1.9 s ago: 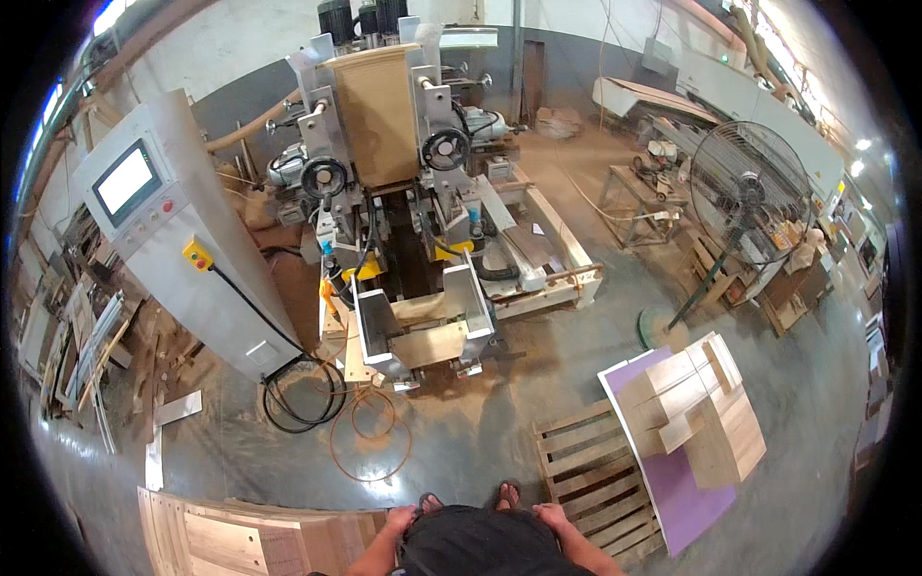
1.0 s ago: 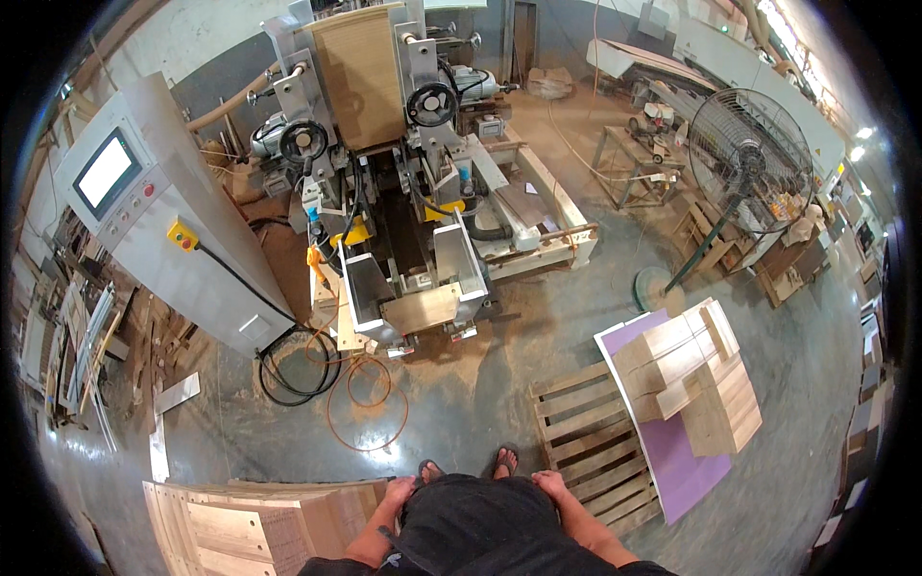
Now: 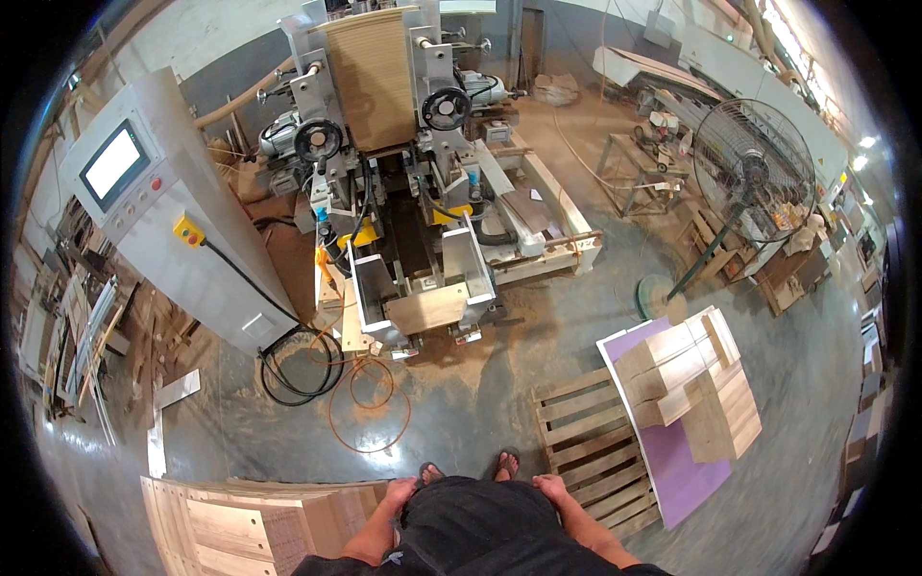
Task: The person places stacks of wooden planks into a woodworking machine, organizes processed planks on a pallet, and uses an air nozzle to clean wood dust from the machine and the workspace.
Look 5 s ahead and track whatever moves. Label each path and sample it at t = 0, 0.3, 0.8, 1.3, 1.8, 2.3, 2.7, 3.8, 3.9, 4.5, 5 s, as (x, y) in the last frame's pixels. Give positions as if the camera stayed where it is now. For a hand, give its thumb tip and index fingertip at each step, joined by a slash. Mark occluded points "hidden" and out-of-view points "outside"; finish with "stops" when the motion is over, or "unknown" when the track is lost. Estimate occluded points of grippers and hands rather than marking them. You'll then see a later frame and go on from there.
left hand: (415, 476)/(416, 482) (411, 475)/(411, 482) (397, 472)/(397, 479) (402, 477)/(399, 480) (411, 456)/(407, 458) (421, 465)/(418, 470) (417, 463)/(417, 473) (421, 476)/(419, 481) (420, 476)/(419, 482) (415, 478)/(411, 483) (442, 440)/(435, 443)
right hand: (533, 478)/(534, 480) (529, 479)/(531, 482) (519, 486)/(522, 488) (510, 495)/(513, 498) (523, 492)/(525, 496) (534, 484)/(535, 486) (533, 480)/(535, 482) (535, 481)/(536, 484) (534, 480)/(534, 484) (529, 488)/(530, 490) (540, 529)/(536, 533)

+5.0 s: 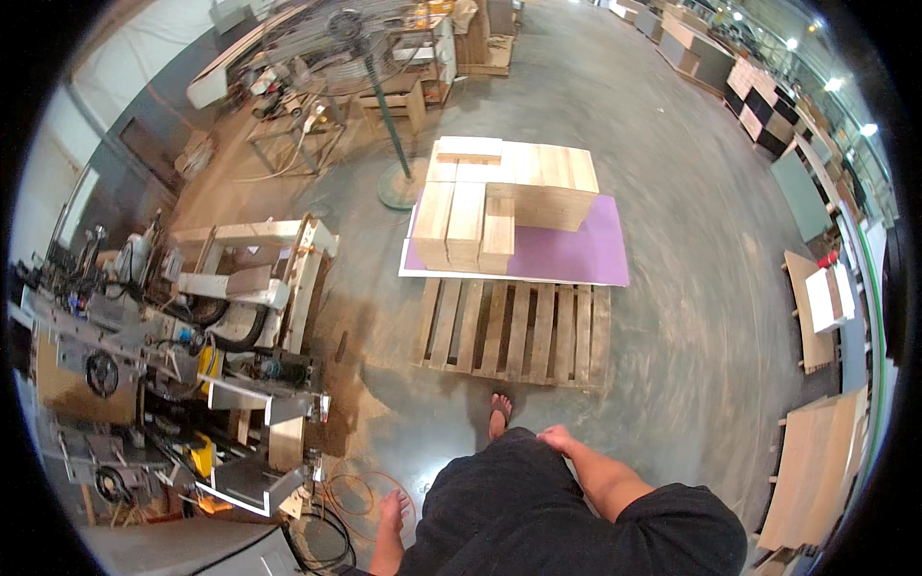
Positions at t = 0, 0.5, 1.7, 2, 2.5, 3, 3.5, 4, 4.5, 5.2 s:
stack of wooden planks: (498, 235) (498, 235) (498, 235) (505, 233) (506, 240) (517, 252) (523, 280) (436, 311) (310, 466) (262, 563)
left hand: (398, 488)/(401, 491) (427, 370)/(428, 374) (489, 294)/(474, 297) (489, 292)/(473, 296) (489, 290)/(473, 295) (503, 258)/(499, 268) (521, 301)/(516, 310) (446, 355)/(461, 332) (330, 502)/(333, 468) outside
right hand: (535, 435)/(539, 437) (561, 369)/(561, 373) (534, 246)/(515, 264) (522, 237)/(521, 255) (516, 244)/(514, 255) (533, 269)/(533, 279) (549, 297)/(548, 295) (442, 313)/(422, 309) (301, 462)/(299, 480) (236, 538)/(247, 558)

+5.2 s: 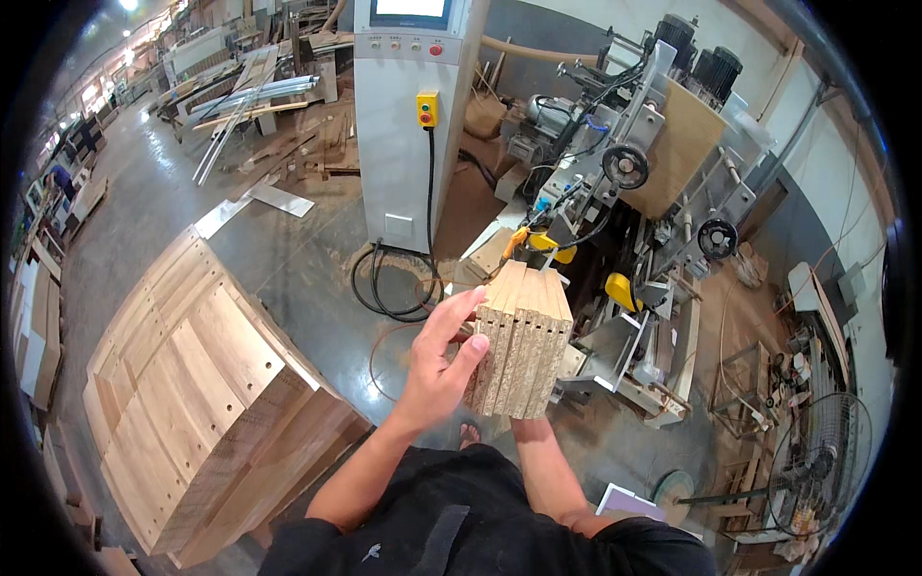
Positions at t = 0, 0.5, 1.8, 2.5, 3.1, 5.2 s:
stack of wooden planks: (519, 338) (518, 315) (568, 231) (718, 77) (704, 92) hidden
left hand: (484, 338)/(481, 293) (507, 318)/(489, 288) (476, 277)/(479, 247) (419, 352)/(419, 354) (421, 391)/(424, 396) (413, 462)/(421, 468)
right hand: (561, 331)/(519, 309) (572, 311)/(527, 283) (618, 276)/(592, 242) (756, 97)/(744, 94) (724, 80)/(712, 114) unknown

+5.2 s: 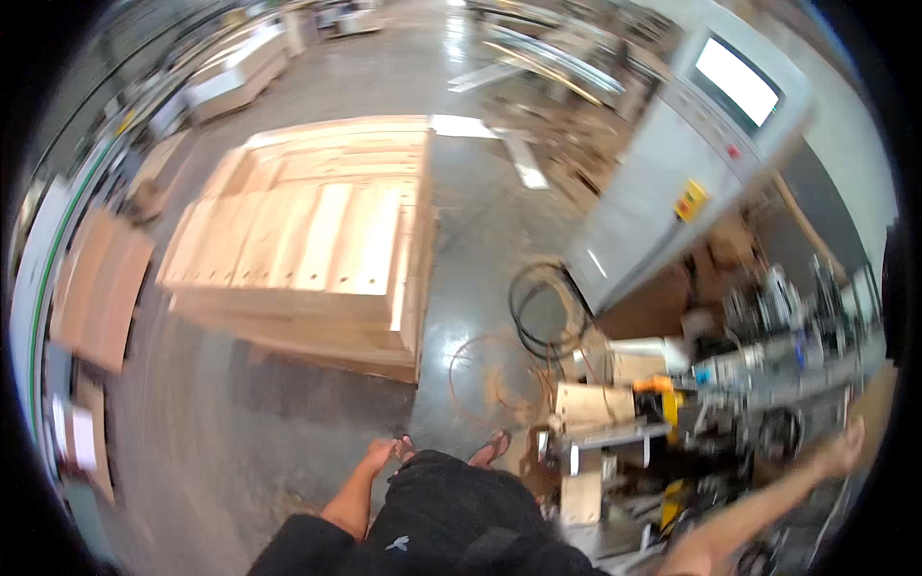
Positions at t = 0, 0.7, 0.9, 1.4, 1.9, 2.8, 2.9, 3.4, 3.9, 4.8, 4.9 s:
yellow air blow gun with orange hose: (653, 384) (653, 384) (653, 384) (653, 384) (653, 384) (606, 391) (549, 406) (433, 393) (385, 447) (469, 424) (495, 423)
left hand: (403, 439)/(402, 447) (361, 411)/(358, 416) (381, 395)/(379, 399) (412, 438)/(410, 444) (395, 458)/(398, 463) (491, 436)/(469, 405) (518, 433)/(498, 388) (449, 431)/(441, 414) (416, 494)/(414, 487) (361, 508)/(367, 511) (357, 501)/(363, 504)

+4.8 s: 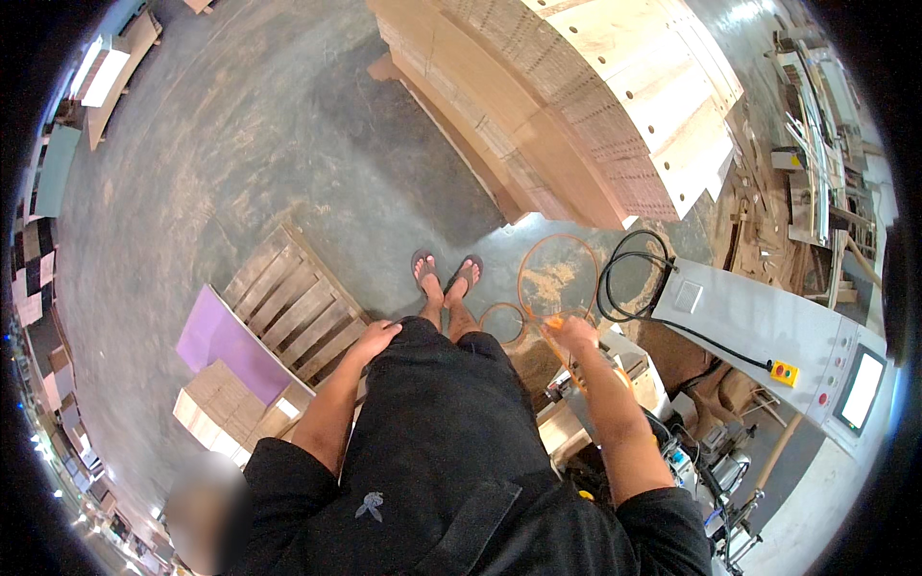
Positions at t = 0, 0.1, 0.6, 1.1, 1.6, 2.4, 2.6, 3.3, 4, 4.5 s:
yellow air blow gun with orange hose: (555, 324) (576, 344) (591, 357) (609, 373) (628, 364) (543, 299) (540, 233) (601, 275) (662, 413) (641, 301)
left hand: (398, 326)/(395, 328) (402, 319)/(400, 320) (371, 328)/(374, 330) (446, 335)/(456, 326) (460, 345)/(464, 336) (423, 319)/(422, 309) (518, 300)/(518, 245) (573, 285)/(590, 231) (576, 363)/(618, 311) (636, 333)/(640, 320)
right hand: (550, 326)/(569, 332) (567, 342)/(580, 358) (516, 400)/(508, 422) (601, 359)/(610, 384) (619, 359)/(644, 376) (529, 309)/(560, 307) (531, 247)/(540, 234) (616, 288)/(633, 262) (656, 410)/(672, 411) (671, 362)/(668, 334)

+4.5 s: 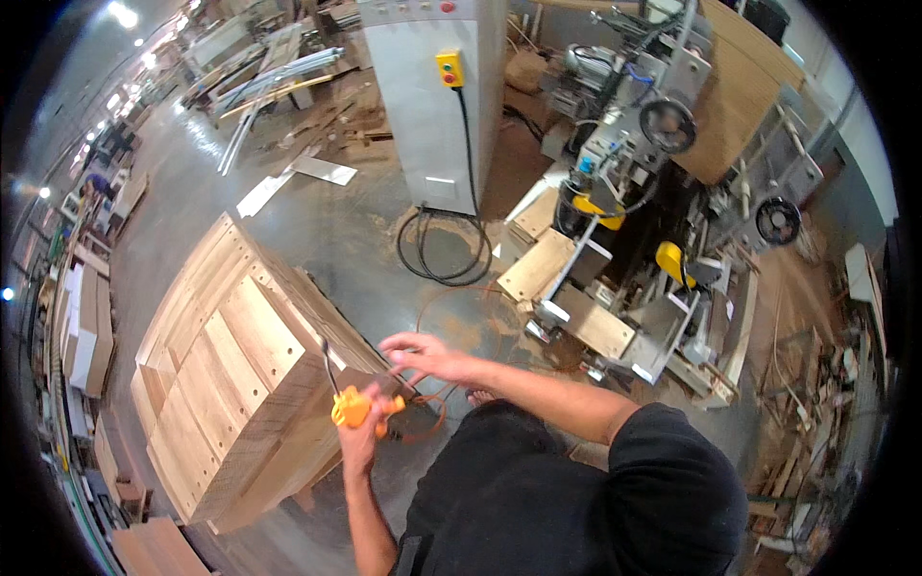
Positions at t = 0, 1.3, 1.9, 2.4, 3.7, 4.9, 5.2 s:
yellow air blow gun with orange hose: (354, 408) (429, 512) (421, 470) (432, 498) (434, 515) (411, 416) (414, 365)
left hand: (378, 408)/(373, 398) (443, 506)/(434, 529) (434, 466)/(430, 488) (444, 492)/(440, 511) (446, 512)/(441, 533) (423, 416)/(416, 419) (422, 389)/(411, 382)
right hand: (395, 360)/(385, 351) (477, 414)/(481, 405) (477, 408)/(479, 409) (480, 421)/(477, 420) (480, 411)/(481, 405) (402, 410)/(422, 420) (408, 339)/(422, 341)

